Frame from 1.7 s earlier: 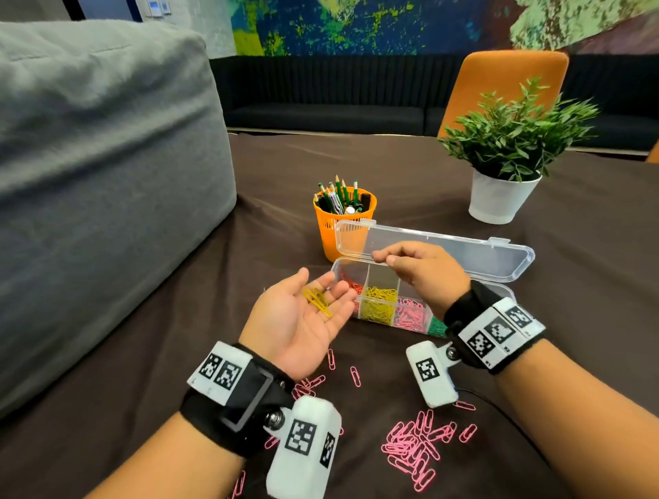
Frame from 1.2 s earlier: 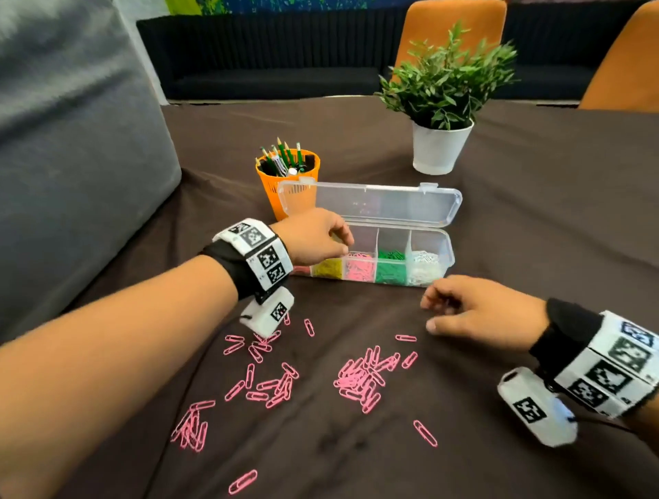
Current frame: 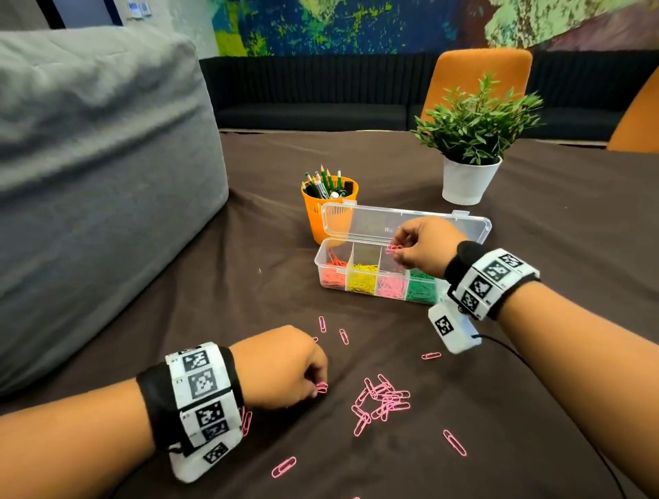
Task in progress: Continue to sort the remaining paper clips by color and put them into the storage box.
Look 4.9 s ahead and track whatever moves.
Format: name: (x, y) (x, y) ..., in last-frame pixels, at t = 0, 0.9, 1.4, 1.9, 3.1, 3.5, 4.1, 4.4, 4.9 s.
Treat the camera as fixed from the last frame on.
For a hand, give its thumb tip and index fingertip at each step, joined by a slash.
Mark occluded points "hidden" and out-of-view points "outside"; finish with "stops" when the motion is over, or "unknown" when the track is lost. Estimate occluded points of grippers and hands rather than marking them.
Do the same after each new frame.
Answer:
clear plastic storage box with hinged lid: (396, 257) (396, 257) (396, 257) (396, 257) (396, 257) (396, 257) (405, 267) (432, 320) (443, 325)
bunch of pink paper clips: (300, 343) (300, 343) (292, 400) (342, 321) hidden hidden hidden hidden hidden
bunch of pink paper clips: (246, 421) (246, 421) (246, 421) (246, 421) (246, 421) (219, 425) (217, 445) (228, 443) (424, 323)
left hand: (315, 389)/(324, 385) (385, 262)/(383, 261) (283, 415)/(302, 387) (336, 324)/(340, 324) (197, 486)/(211, 397) (229, 481)/(252, 418) (217, 459)/(220, 462) (227, 458)/(231, 453) (409, 318)/(420, 314)
right hand: (396, 258)/(395, 254) (410, 405)/(404, 368) (384, 403)/(375, 397) (391, 276)/(392, 261) (362, 407)/(349, 409) (390, 299)/(379, 301) (409, 293)/(398, 290) (422, 357)/(409, 346) (413, 422)/(408, 412)

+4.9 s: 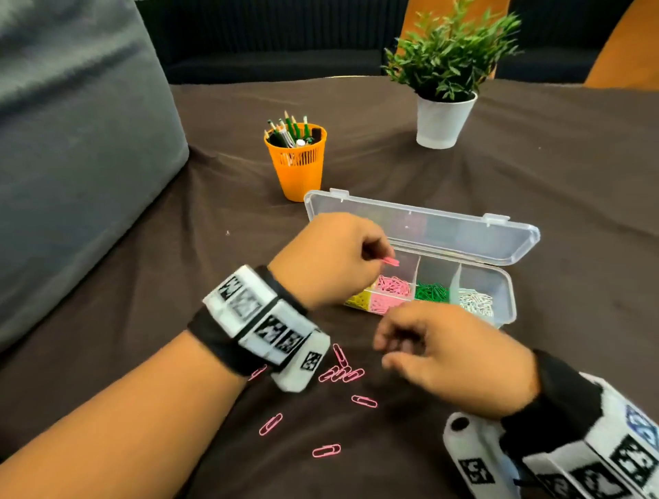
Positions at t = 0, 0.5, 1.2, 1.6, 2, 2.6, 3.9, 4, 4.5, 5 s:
bunch of pink paper clips: (341, 370) (336, 392) hidden hidden hidden hidden hidden hidden hidden hidden
bunch of pink paper clips: hidden hidden (335, 407) (335, 407) (340, 411) (395, 263) hidden hidden hidden hidden
bunch of pink paper clips: (256, 356) (256, 356) (256, 356) (256, 356) (271, 392) (349, 316) hidden hidden hidden hidden
pink paper clip: (326, 451) (326, 451) (326, 451) (326, 451) (326, 451) (326, 451) (330, 493) outside hidden hidden
pink paper clip: hidden hidden hidden hidden hidden hidden (257, 412) (253, 425) (282, 420) (303, 412)
pink paper clip: hidden hidden hidden hidden hidden hidden (272, 430) (272, 430) (279, 434) (276, 462)
left hand: (380, 263)/(391, 258) (334, 237)/(342, 240) (278, 311)/(284, 312) (252, 324)/(260, 321) (276, 399)/(280, 387) (351, 300)/(355, 299) (238, 428)/(243, 425) (240, 437)/(246, 431) (279, 437)/(280, 424) (290, 424)/(295, 420)
right hand: (385, 362)/(379, 352) (356, 405)/(332, 383) (398, 264)/(388, 264) (304, 358)/(305, 321) (351, 414)/(314, 407) (403, 268)/(405, 263) outside/(325, 487) outside/(323, 494) (392, 283)/(387, 280) (439, 310)/(432, 299)

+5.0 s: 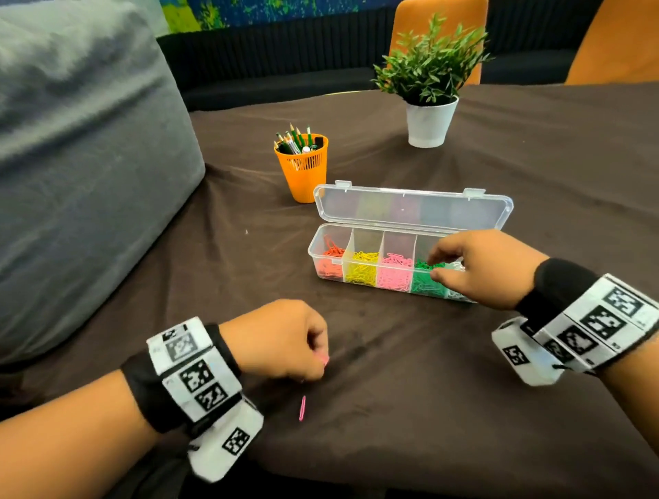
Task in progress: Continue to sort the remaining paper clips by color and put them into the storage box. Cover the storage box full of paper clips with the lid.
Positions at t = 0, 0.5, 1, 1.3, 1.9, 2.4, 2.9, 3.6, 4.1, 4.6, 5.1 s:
clear plastic storage box with hinged lid: (407, 245) (407, 245) (407, 245) (407, 245) (407, 245) (403, 257) (395, 264) stops
pink paper clip: (303, 407) (303, 407) (304, 406) (300, 393) hidden hidden hidden hidden hidden hidden hidden
left hand: (314, 368)/(318, 366) (395, 242)/(396, 239) (306, 414)/(318, 407) (304, 408)/(323, 391) (401, 238)/(388, 237) (352, 239)/(335, 233) (341, 274)/(327, 272) (340, 269)/(327, 263) (331, 270)/(320, 264) (333, 274)/(342, 224) (336, 280)/(350, 216)
right hand: (432, 273)/(426, 266) (442, 274)/(429, 271) (442, 278)/(431, 271) (443, 278)/(431, 272) (445, 274)/(434, 270) (448, 214)/(450, 220) (468, 279)/(457, 264) (462, 276)/(462, 268) (458, 276)/(460, 268) (454, 277)/(461, 271) (441, 276)/(445, 250)

